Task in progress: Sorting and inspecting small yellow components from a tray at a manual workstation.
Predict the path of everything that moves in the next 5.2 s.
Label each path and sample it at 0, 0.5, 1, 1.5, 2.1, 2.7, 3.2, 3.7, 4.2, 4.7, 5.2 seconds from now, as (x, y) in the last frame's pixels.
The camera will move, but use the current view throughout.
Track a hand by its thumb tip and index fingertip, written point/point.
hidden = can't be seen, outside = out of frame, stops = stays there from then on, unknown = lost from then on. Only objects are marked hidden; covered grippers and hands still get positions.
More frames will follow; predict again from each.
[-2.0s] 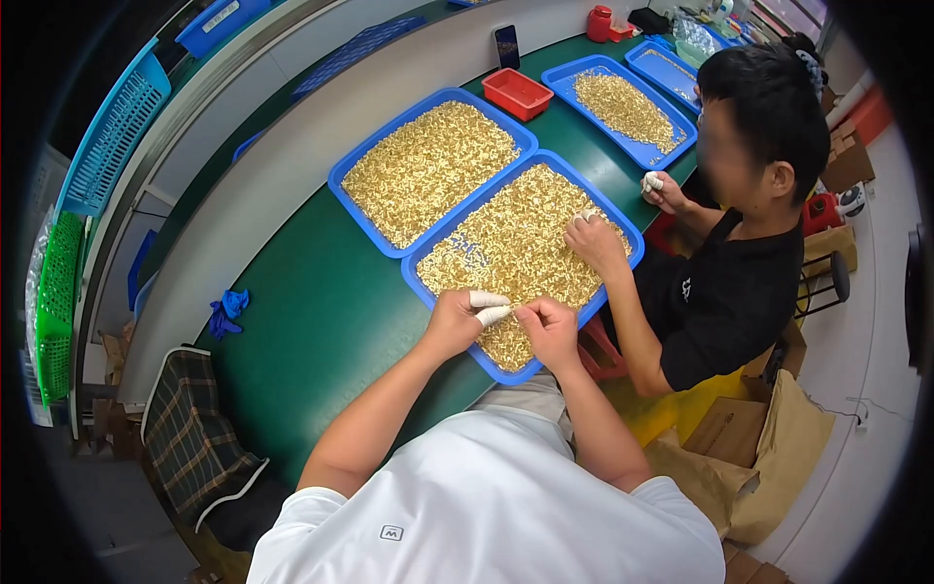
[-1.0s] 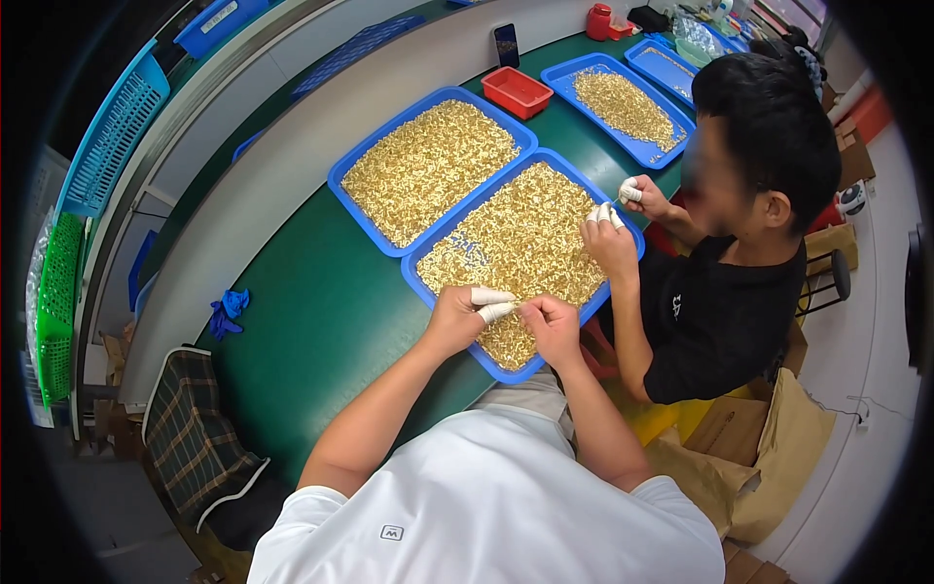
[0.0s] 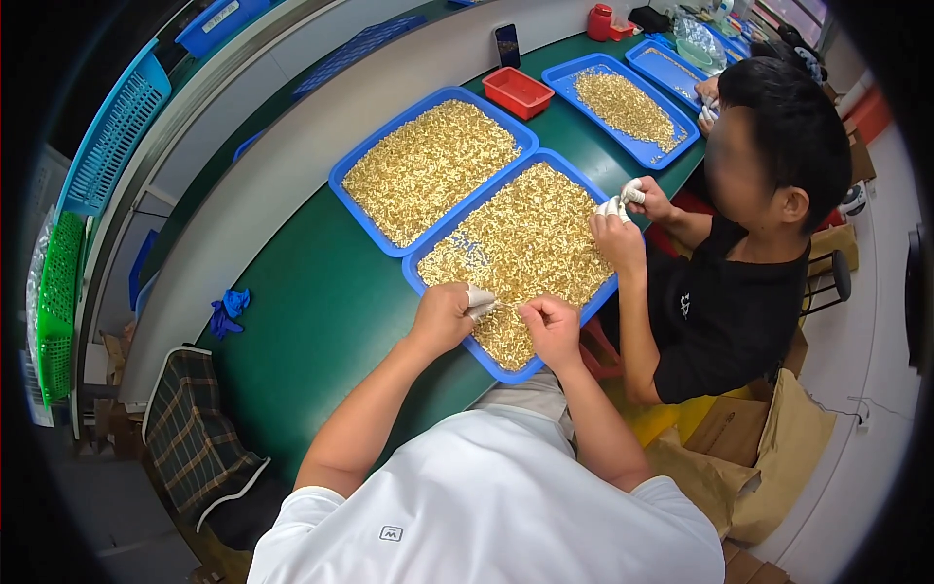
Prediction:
thin metal pin with small gold components: (511, 305) (513, 310) (517, 309) (524, 309) (527, 302) (525, 301) (522, 301) (523, 304) (524, 304) (475, 198) (489, 209)
left hand: (490, 303)/(491, 295) (501, 312)/(501, 305) (504, 306)/(504, 298) (513, 306)/(512, 311) (503, 315)/(504, 302) (503, 295)/(505, 289) (509, 302)/(508, 297) (513, 305)/(513, 300) (515, 308)/(511, 305) (510, 306)/(509, 298) (511, 308)/(506, 288)
right hand: (523, 304)/(527, 312) (520, 307)/(525, 314) (524, 304)/(526, 312) (525, 303)/(527, 311) (539, 293)/(532, 302) (537, 295)/(530, 306) (533, 295)/(530, 308) (529, 299)/(525, 310) (529, 305)/(526, 311) (491, 190)/(501, 202) (498, 207)/(498, 221)

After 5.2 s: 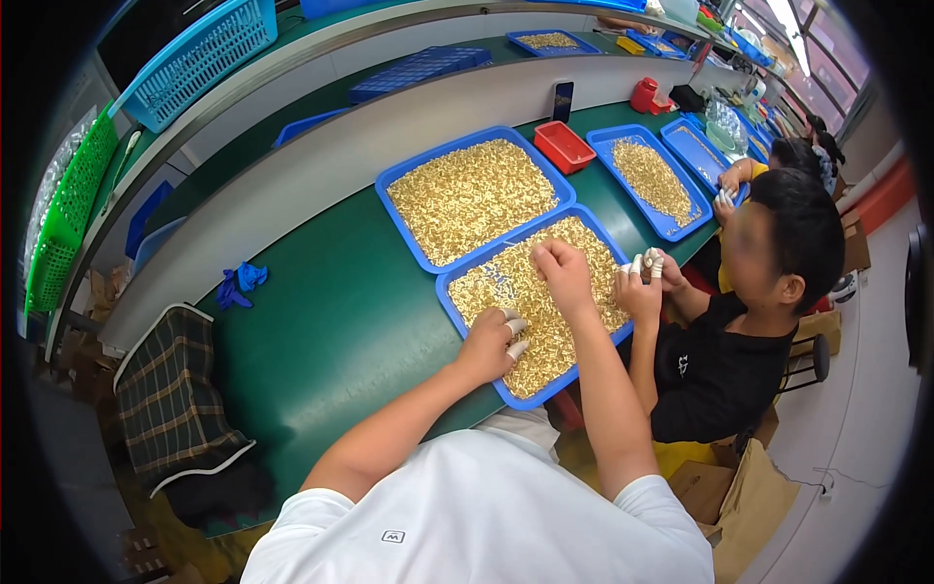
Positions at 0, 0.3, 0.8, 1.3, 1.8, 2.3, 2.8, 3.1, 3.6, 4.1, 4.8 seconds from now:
thin metal pin with small gold components: (525, 245) (551, 326) (547, 335) (537, 335) (540, 341) (537, 339) (544, 337) (547, 335) (543, 334) (538, 334) (533, 335)
left hand: (523, 340)/(523, 321) (515, 352)/(515, 332) (521, 320)/(523, 316) (525, 322)/(526, 317) (532, 336)/(531, 331) (528, 319)/(527, 318) (538, 336)/(539, 327) (519, 345)/(521, 325) (522, 328)/(522, 324) (523, 323)/(527, 316) (523, 318)/(527, 312)
right hand: (534, 245)/(531, 258) (556, 322)/(551, 327) (556, 334)/(549, 339) (544, 338)/(539, 345) (545, 340)/(539, 347) (543, 341)/(540, 352) (545, 340)/(536, 348) (554, 336)/(543, 345) (550, 336)/(540, 346) (546, 337)/(537, 345) (540, 339)/(532, 345)

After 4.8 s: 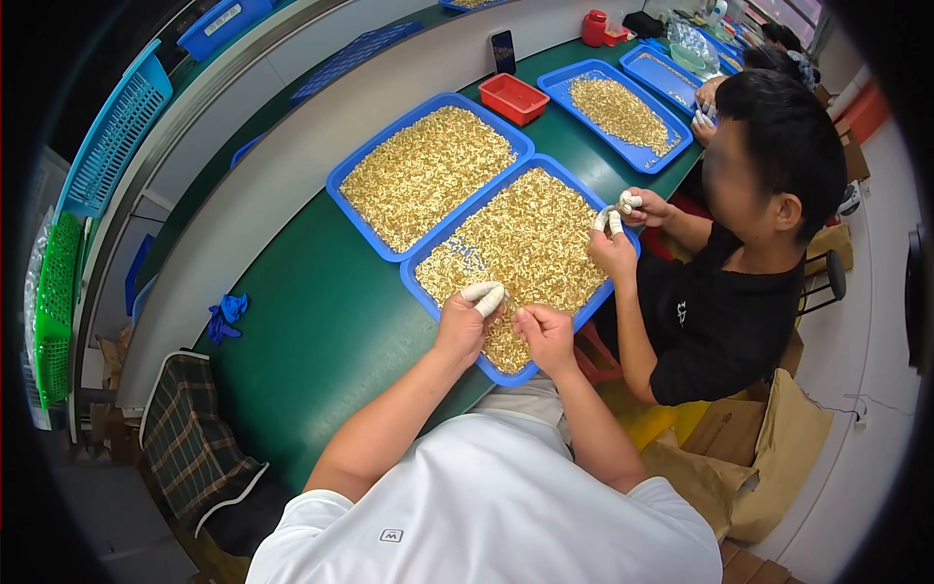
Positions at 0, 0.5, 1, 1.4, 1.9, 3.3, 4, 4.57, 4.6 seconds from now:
thin metal pin with small gold components: (512, 307) (511, 308) (518, 305) (513, 310) (512, 309) (523, 289) (526, 305) stops
left hand: (497, 291)/(501, 284) (501, 291)/(503, 286) (506, 300)/(508, 292) (499, 287)/(499, 288) (501, 295)/(499, 292) (484, 323)/(478, 304) (497, 296)/(496, 290) stops
right hand: (521, 309)/(514, 316) (518, 310)/(513, 319) (524, 307)/(517, 315) (519, 312)/(514, 320) (518, 311)/(513, 320) (528, 287)/(522, 299) (532, 306)/(526, 319) stops

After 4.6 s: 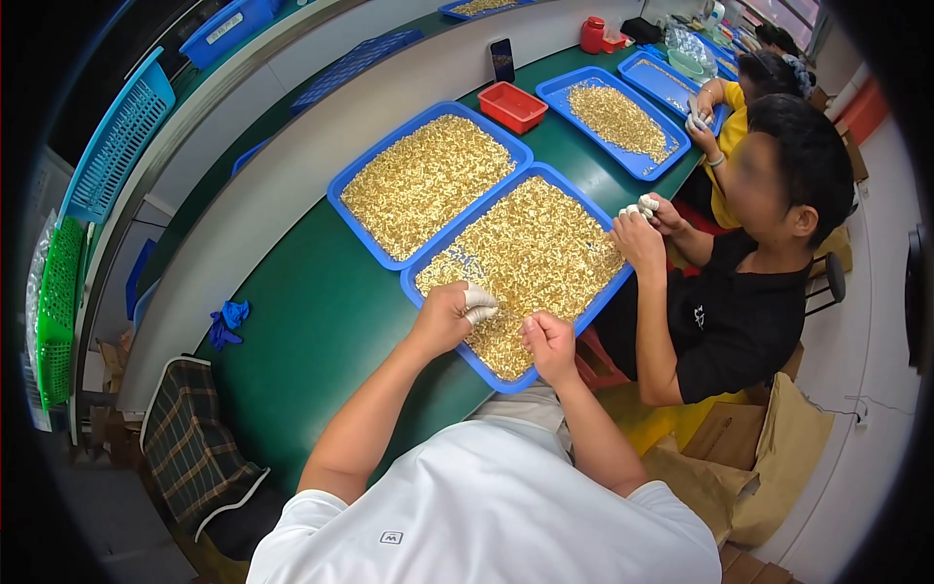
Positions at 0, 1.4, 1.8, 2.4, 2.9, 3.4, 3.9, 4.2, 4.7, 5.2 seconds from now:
left hand: (492, 310)/(494, 301) (493, 321)/(493, 312) (498, 312)/(493, 309) (513, 309)/(505, 315) (500, 323)/(502, 315) (497, 308)/(499, 302) (493, 310)/(495, 304) (481, 309)/(486, 303) (491, 314)/(491, 306) (497, 319)/(490, 314)

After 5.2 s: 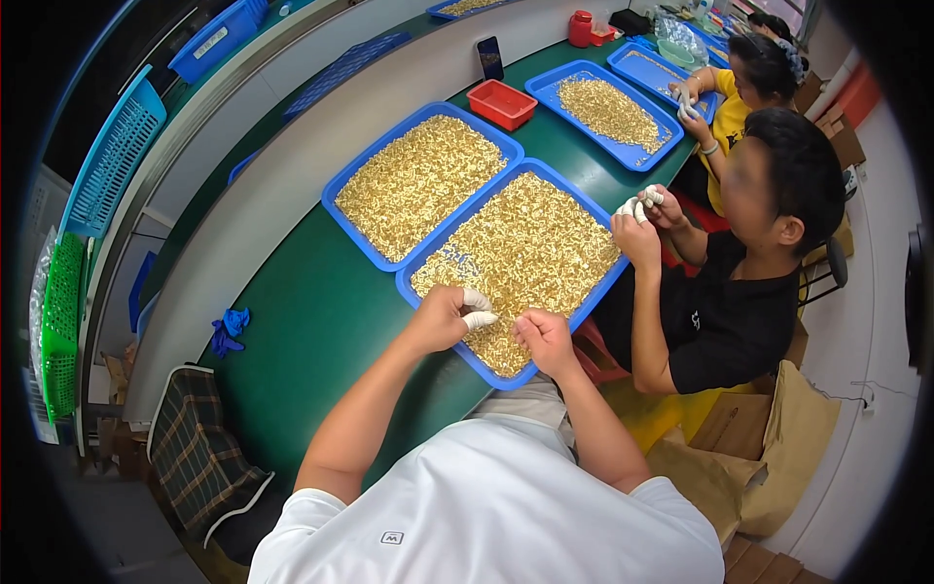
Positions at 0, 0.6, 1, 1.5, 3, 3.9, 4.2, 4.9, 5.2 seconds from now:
thin metal pin with small gold components: (506, 318) (508, 319) (505, 318) (519, 309) (520, 316) (517, 321) (518, 322) (525, 314) (511, 292)
left hand: (493, 316)/(487, 312) (493, 319)/(482, 318) (494, 310)/(485, 316) (498, 300)/(498, 307) (508, 318)/(509, 312) (510, 320)/(510, 308) (509, 323)/(513, 312) (513, 329)/(515, 305) (485, 307)/(486, 294)
right hand: (520, 316)/(515, 329) (520, 316)/(515, 327) (517, 318)/(514, 327) (524, 311)/(519, 320) (523, 314)/(518, 323) (522, 316)/(517, 327) (523, 315)/(517, 327) (528, 312)/(522, 326) (523, 287)/(517, 305)

